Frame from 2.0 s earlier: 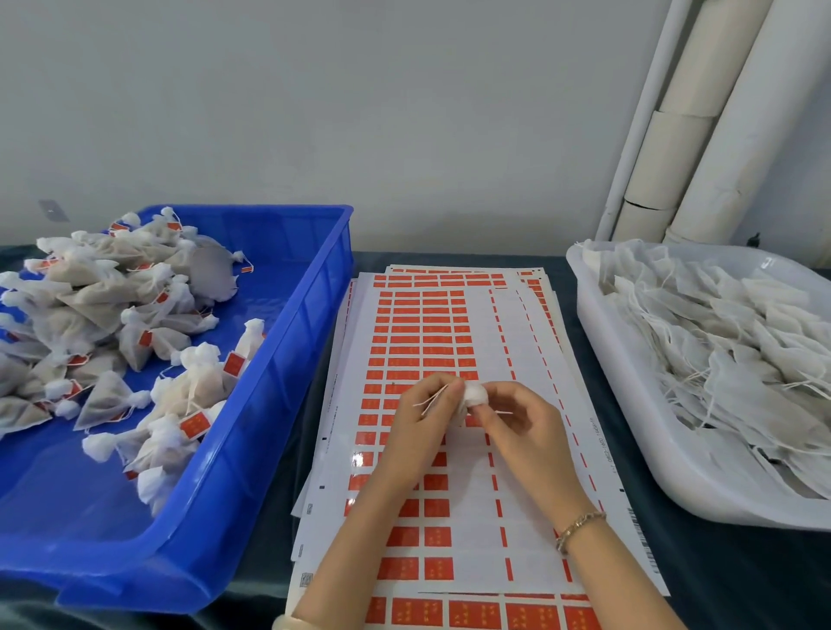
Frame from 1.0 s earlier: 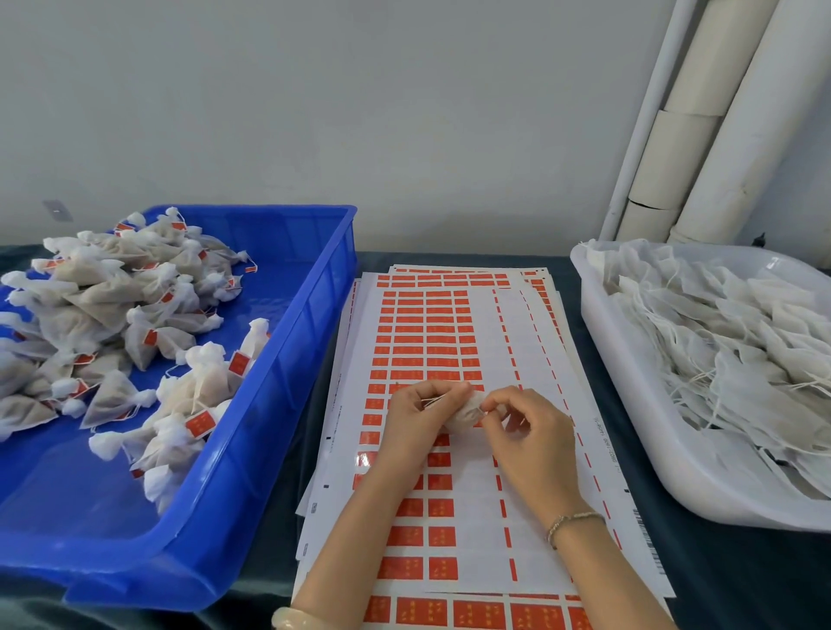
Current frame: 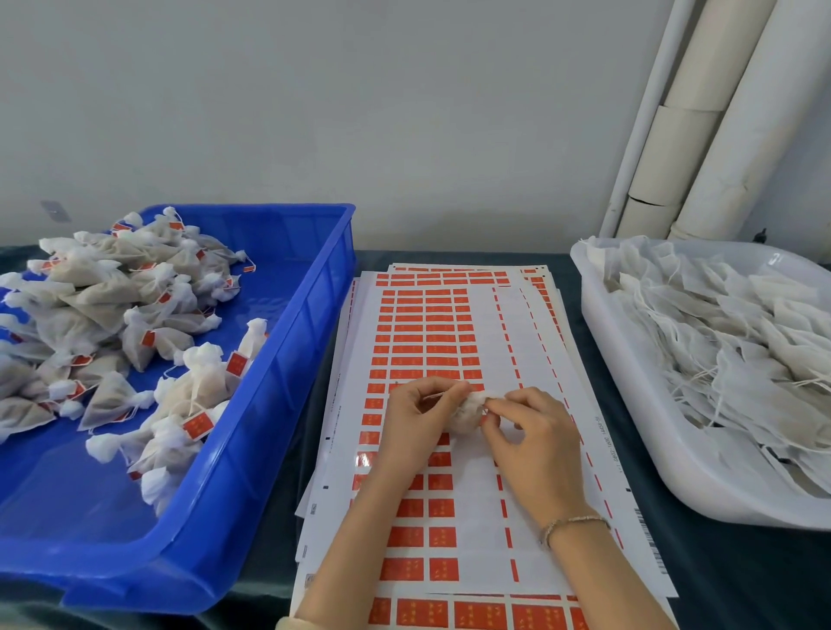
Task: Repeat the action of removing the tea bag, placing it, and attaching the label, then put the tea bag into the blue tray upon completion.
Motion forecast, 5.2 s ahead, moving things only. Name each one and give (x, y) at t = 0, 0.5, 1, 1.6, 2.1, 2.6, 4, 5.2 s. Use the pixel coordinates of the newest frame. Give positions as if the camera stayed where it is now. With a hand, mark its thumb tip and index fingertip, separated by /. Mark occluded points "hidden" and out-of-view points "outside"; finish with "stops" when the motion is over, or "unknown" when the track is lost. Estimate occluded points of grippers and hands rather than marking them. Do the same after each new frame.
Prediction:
white drawstring tea bag: (467, 413) (474, 419) (466, 416) (468, 415) (464, 416) (459, 410) (440, 387) (447, 402)
left hand: (465, 383)/(473, 383) (468, 387)/(474, 387) (466, 378)/(473, 393) (458, 367)/(485, 377) (476, 394)/(478, 388) (494, 403)/(488, 375) (484, 420)/(482, 399) (489, 442)/(479, 413)
right hand: (478, 419)/(487, 400) (484, 416)/(487, 396) (476, 417)/(479, 390) (468, 416)/(478, 395) (489, 402)/(495, 391) (513, 391)/(515, 393) (494, 454)/(493, 387) (496, 451)/(487, 408)

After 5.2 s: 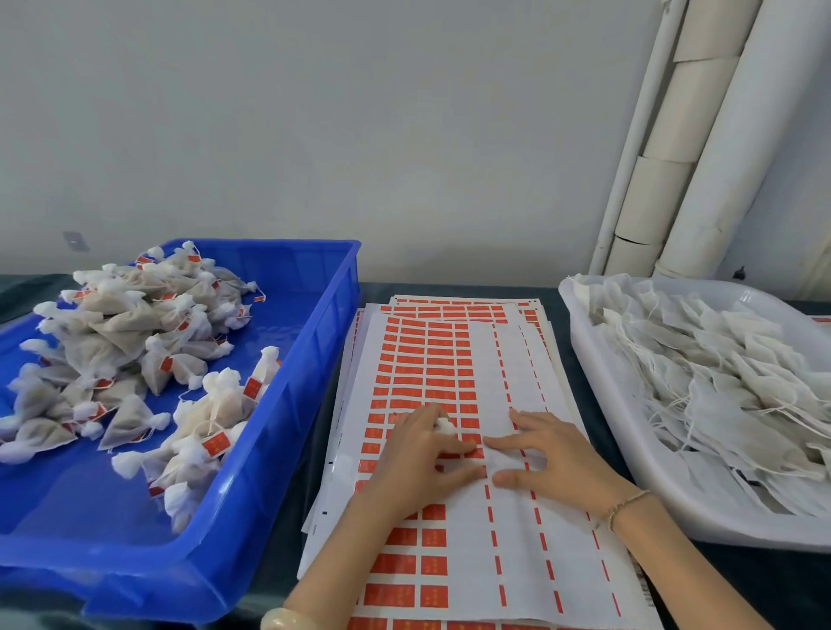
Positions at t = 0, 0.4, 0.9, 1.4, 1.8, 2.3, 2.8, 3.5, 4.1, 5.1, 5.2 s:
white drawstring tea bag: (444, 426) (431, 421) (437, 424) (461, 420) (450, 415) (449, 413) (384, 408) (396, 395) (416, 410) (423, 430) (423, 431)
red sticker label: (473, 453) (473, 453) (473, 453) (475, 452) (471, 445) (471, 445) (414, 401) (444, 406) (454, 408) (464, 416) (463, 418)
left hand: (483, 465)/(475, 437) (477, 473)/(462, 420) (477, 472)/(465, 434) (494, 455)/(488, 438) (485, 443)/(481, 438) (491, 447)/(480, 439) (411, 386)/(408, 387) (445, 395)/(441, 379) (434, 399)/(442, 404) (464, 423)/(461, 417) (463, 422)/(460, 417)
right hand: (489, 473)/(482, 432) (490, 481)/(476, 424) (492, 479)/(477, 440) (492, 480)/(476, 439) (488, 478)/(475, 439) (487, 478)/(476, 438) (487, 479)/(474, 431) (448, 409)/(454, 389) (461, 403)/(447, 424) (459, 416)/(455, 406) (458, 416)/(455, 406)

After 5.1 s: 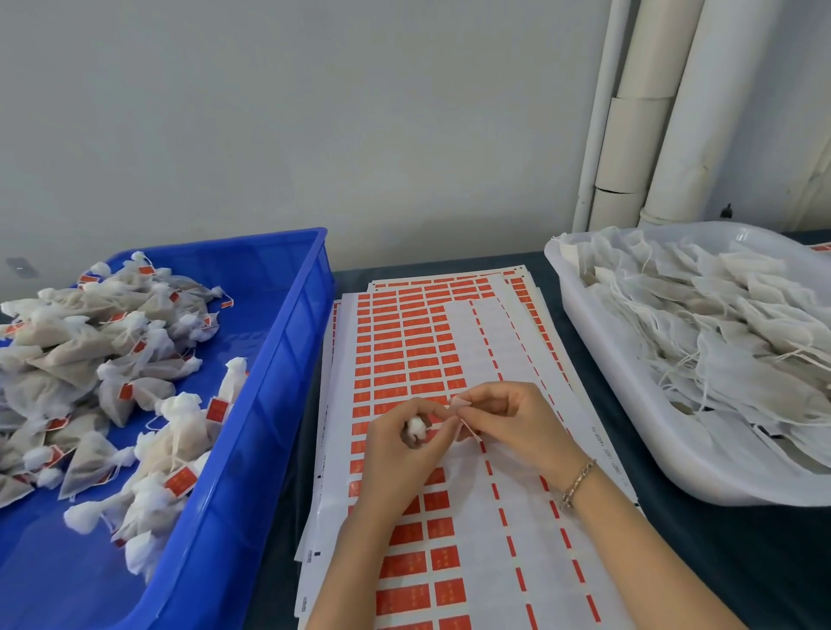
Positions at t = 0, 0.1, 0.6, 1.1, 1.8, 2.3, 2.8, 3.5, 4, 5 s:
white drawstring tea bag: (415, 429) (415, 429) (411, 429) (408, 426) (409, 426) (402, 423) (403, 422) (413, 427) (417, 429) (438, 408)
red sticker label: (458, 407) (458, 409) (457, 413) (453, 408) (448, 413) (443, 411) (443, 414) (448, 411) (446, 416) hidden
left hand: (459, 415)/(455, 409) (458, 413)/(454, 409) (449, 410)/(445, 407) (444, 408)/(442, 405) (439, 403)/(445, 415) (425, 398)/(438, 416) (429, 397)/(440, 406) (448, 408)/(446, 407) (448, 416)/(451, 416) (437, 404)/(437, 396)
right hand: (453, 406)/(447, 396) (452, 407)/(448, 396) (454, 404)/(450, 393) (449, 409)/(448, 395) (453, 404)/(451, 397) (452, 415)/(441, 396) (448, 418)/(439, 400) (449, 409)/(448, 401) (446, 417)/(446, 413) (433, 416)/(428, 399)

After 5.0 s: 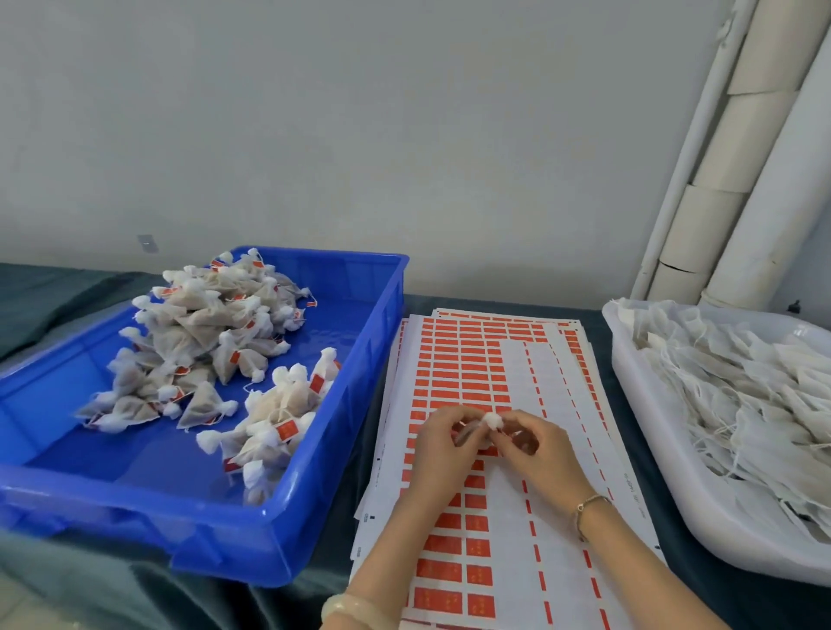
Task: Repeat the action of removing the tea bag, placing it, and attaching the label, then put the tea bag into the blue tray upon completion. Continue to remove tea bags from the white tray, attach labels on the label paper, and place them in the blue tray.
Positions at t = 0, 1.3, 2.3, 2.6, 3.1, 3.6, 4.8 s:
white drawstring tea bag: (488, 425) (321, 369) stops
white drawstring tea bag: hidden hidden (790, 441) (760, 376) (494, 452) (480, 444) (480, 446)
left hand: (490, 420)/(491, 413) (537, 363)/(552, 340) (781, 424)/(764, 421) (759, 332)/(753, 351) (504, 410)/(505, 419) (462, 402)/(472, 405) (472, 411)/(473, 404)
right hand: (485, 429)/(484, 413) (532, 377)/(528, 356) (796, 422)/(792, 422) (785, 336)/(784, 333) (513, 426)/(512, 419) (511, 419)/(507, 413) (501, 428)/(499, 414)

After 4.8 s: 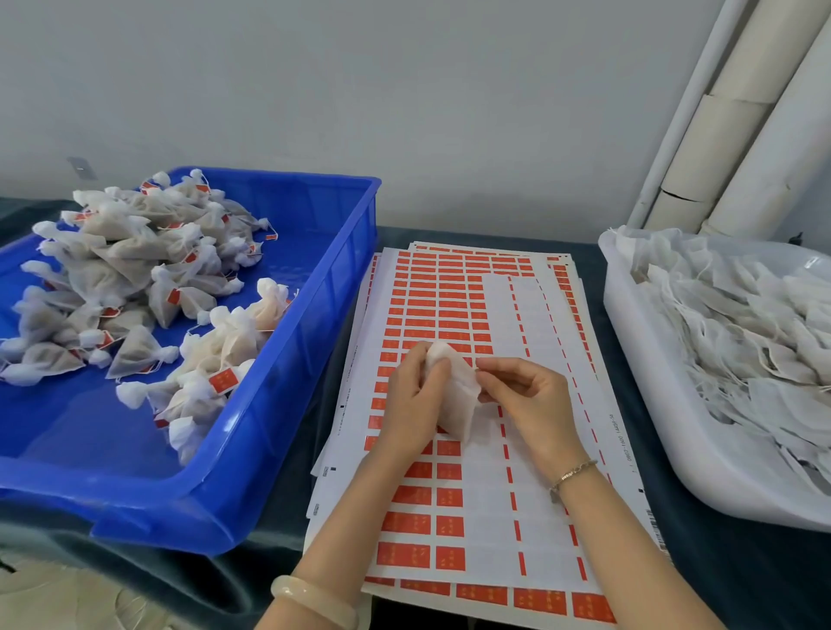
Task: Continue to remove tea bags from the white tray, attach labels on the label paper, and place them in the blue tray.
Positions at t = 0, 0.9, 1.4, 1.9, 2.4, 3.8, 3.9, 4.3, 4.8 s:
white drawstring tea bag: (454, 392) (445, 385) (454, 391) (469, 389) (470, 385) (457, 379) (463, 382) (469, 384) (459, 385)
left hand: (447, 354)/(448, 346) (467, 370)/(477, 379) (482, 375)/(485, 372) (504, 395)/(490, 363) (486, 372)/(491, 386) (450, 353)/(475, 360) (452, 356)/(478, 365) (462, 359)/(483, 356) (452, 353)/(454, 357)
right hand: (479, 372)/(477, 356) (479, 374)/(477, 359) (511, 358)/(519, 338) (540, 350)/(558, 340) (549, 352)/(567, 343) (479, 365)/(481, 360) (481, 364)/(475, 353) (477, 366)/(478, 352) (478, 369)/(489, 359)

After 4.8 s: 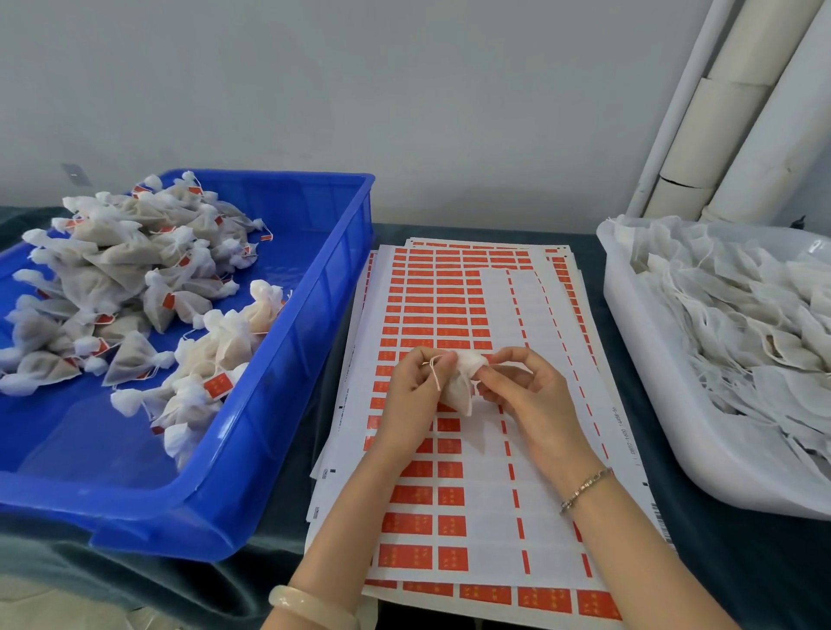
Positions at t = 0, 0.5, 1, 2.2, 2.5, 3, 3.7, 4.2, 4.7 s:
white drawstring tea bag: (458, 382) (455, 383) (457, 388) (463, 396) (461, 401) (456, 399) (460, 397) (460, 395) (441, 377)
left hand: (450, 350)/(453, 354) (435, 344)/(445, 357) (437, 345)/(446, 351) (463, 365)/(469, 364) (464, 363)/(470, 368) (466, 352)/(485, 353) (489, 368)/(482, 360) (498, 384)/(495, 373) (460, 350)/(457, 343)
right hand: (477, 366)/(488, 355) (474, 376)/(473, 373) (473, 381)/(470, 372) (471, 381)/(470, 362) (465, 387)/(469, 364) (462, 380)/(465, 368) (491, 367)/(497, 360) (517, 357)/(523, 355) (501, 360)/(506, 357)

